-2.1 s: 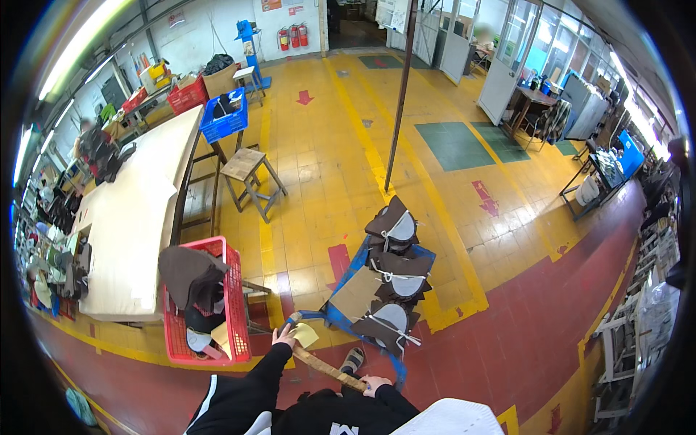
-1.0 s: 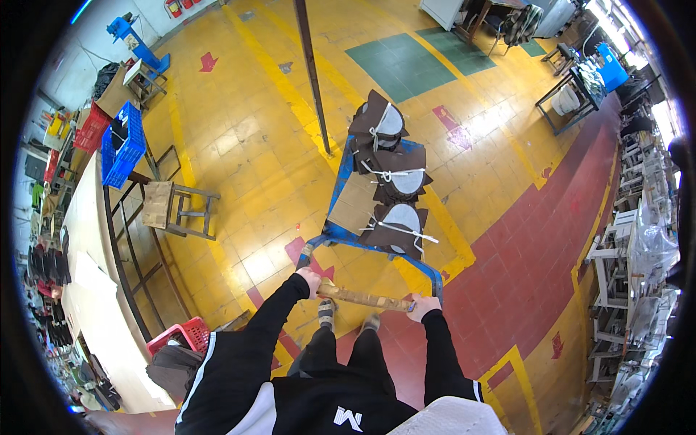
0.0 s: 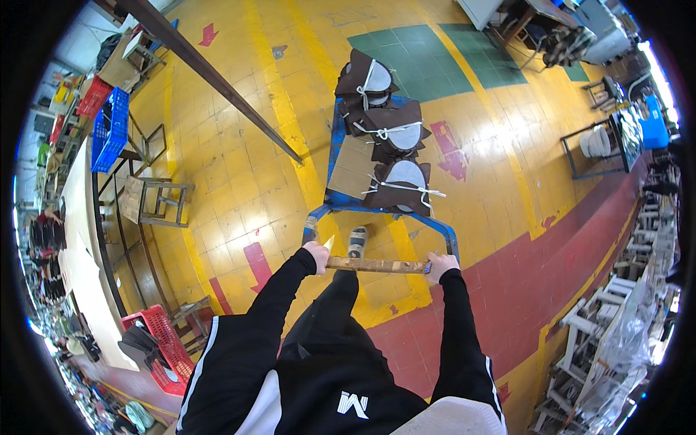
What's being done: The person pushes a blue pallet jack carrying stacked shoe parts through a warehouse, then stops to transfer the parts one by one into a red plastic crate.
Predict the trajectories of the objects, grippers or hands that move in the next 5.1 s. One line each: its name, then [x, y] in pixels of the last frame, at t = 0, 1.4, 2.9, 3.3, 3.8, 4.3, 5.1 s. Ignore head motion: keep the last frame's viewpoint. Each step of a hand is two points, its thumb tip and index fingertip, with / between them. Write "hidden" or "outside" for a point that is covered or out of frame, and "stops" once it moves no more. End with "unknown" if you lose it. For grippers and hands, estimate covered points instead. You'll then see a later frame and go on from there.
blue platform cart loaded with shoe parts: [375, 170] [388, 55] outside outside outside outside outside
left hand: [321, 266]/[319, 262] [402, 108]/[397, 108] outside/[329, 1] outside outside outside outside
right hand: [429, 270]/[432, 262] [467, 103]/[463, 96] outside outside outside outside outside

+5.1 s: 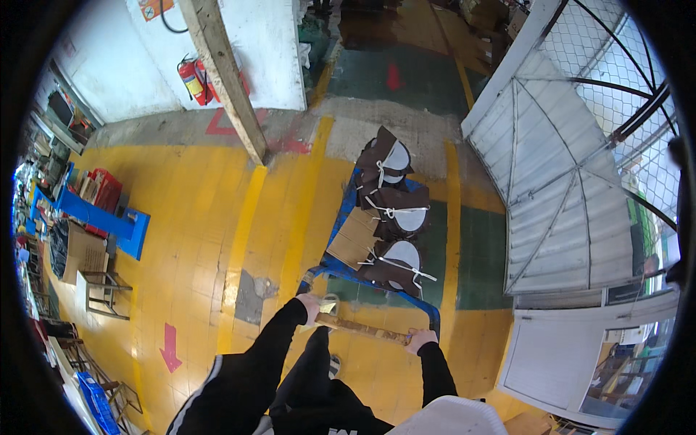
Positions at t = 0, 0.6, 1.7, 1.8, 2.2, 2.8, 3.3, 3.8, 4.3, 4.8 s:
blue platform cart loaded with shoe parts: [377, 237] [402, 164] [414, 114] [413, 111] [417, 101] [420, 87] [417, 74] [413, 63] [410, 57] [413, 41]
left hand: [312, 319]/[311, 314] [343, 239]/[340, 236] [378, 164]/[375, 164] [378, 160]/[374, 159] [385, 141]/[381, 141] [390, 118]/[387, 118] [391, 98]/[388, 99] [387, 86]/[384, 86] [388, 74]/[384, 76] [390, 53]/[388, 55]
right hand: [407, 345]/[412, 336] [438, 258]/[439, 250] [458, 182]/[458, 179] [458, 176]/[458, 173] [461, 157]/[460, 155] [460, 131]/[460, 130] [456, 111]/[457, 112] [447, 97]/[448, 99] [439, 87]/[440, 90] [434, 65]/[436, 68]

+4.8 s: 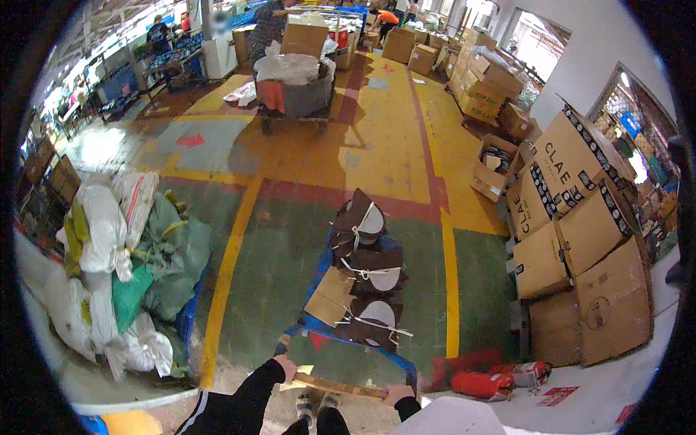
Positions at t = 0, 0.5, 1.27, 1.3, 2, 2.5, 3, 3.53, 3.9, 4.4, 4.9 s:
blue platform cart loaded with shoe parts: [355, 296] [379, 227] [396, 142] [396, 140] [399, 99] [397, 82] [395, 71] [393, 60] [392, 56] [389, 52] [388, 48]
left hand: [288, 381]/[286, 376] [319, 303]/[316, 298] [357, 186]/[353, 185] [358, 181]/[354, 180] [378, 120]/[376, 121] [380, 97]/[377, 98] [383, 81]/[380, 82] [383, 68]/[381, 69] [382, 62]/[380, 63] [382, 57]/[380, 58] [379, 54]/[378, 55]
right hand: [380, 401]/[387, 392] [409, 318]/[413, 313] [429, 190]/[429, 190] [428, 185]/[428, 186] [429, 128]/[429, 129] [422, 102]/[423, 103] [420, 88]/[420, 89] [415, 72]/[416, 74] [413, 67]/[413, 68] [410, 61]/[410, 62] [407, 56]/[407, 57]

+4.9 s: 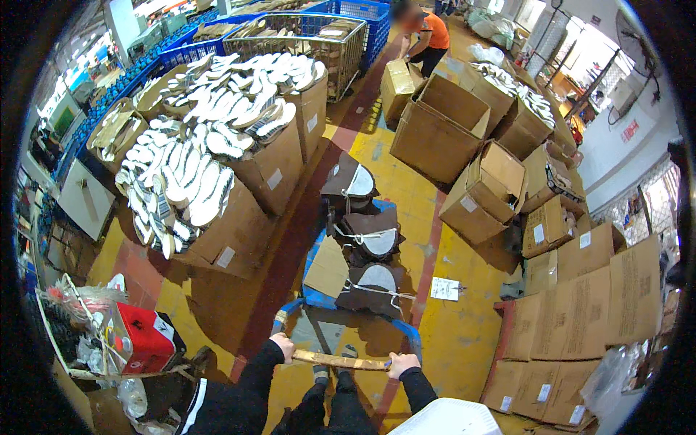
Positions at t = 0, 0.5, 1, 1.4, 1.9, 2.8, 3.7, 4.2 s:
blue platform cart loaded with shoe parts: [351, 265] [358, 242] [359, 234] stops
left hand: [287, 360]/[284, 353] [297, 335]/[293, 329] [299, 326]/[297, 319] stops
right hand: [390, 370]/[394, 361] [401, 342]/[405, 333] [402, 332]/[406, 324] stops

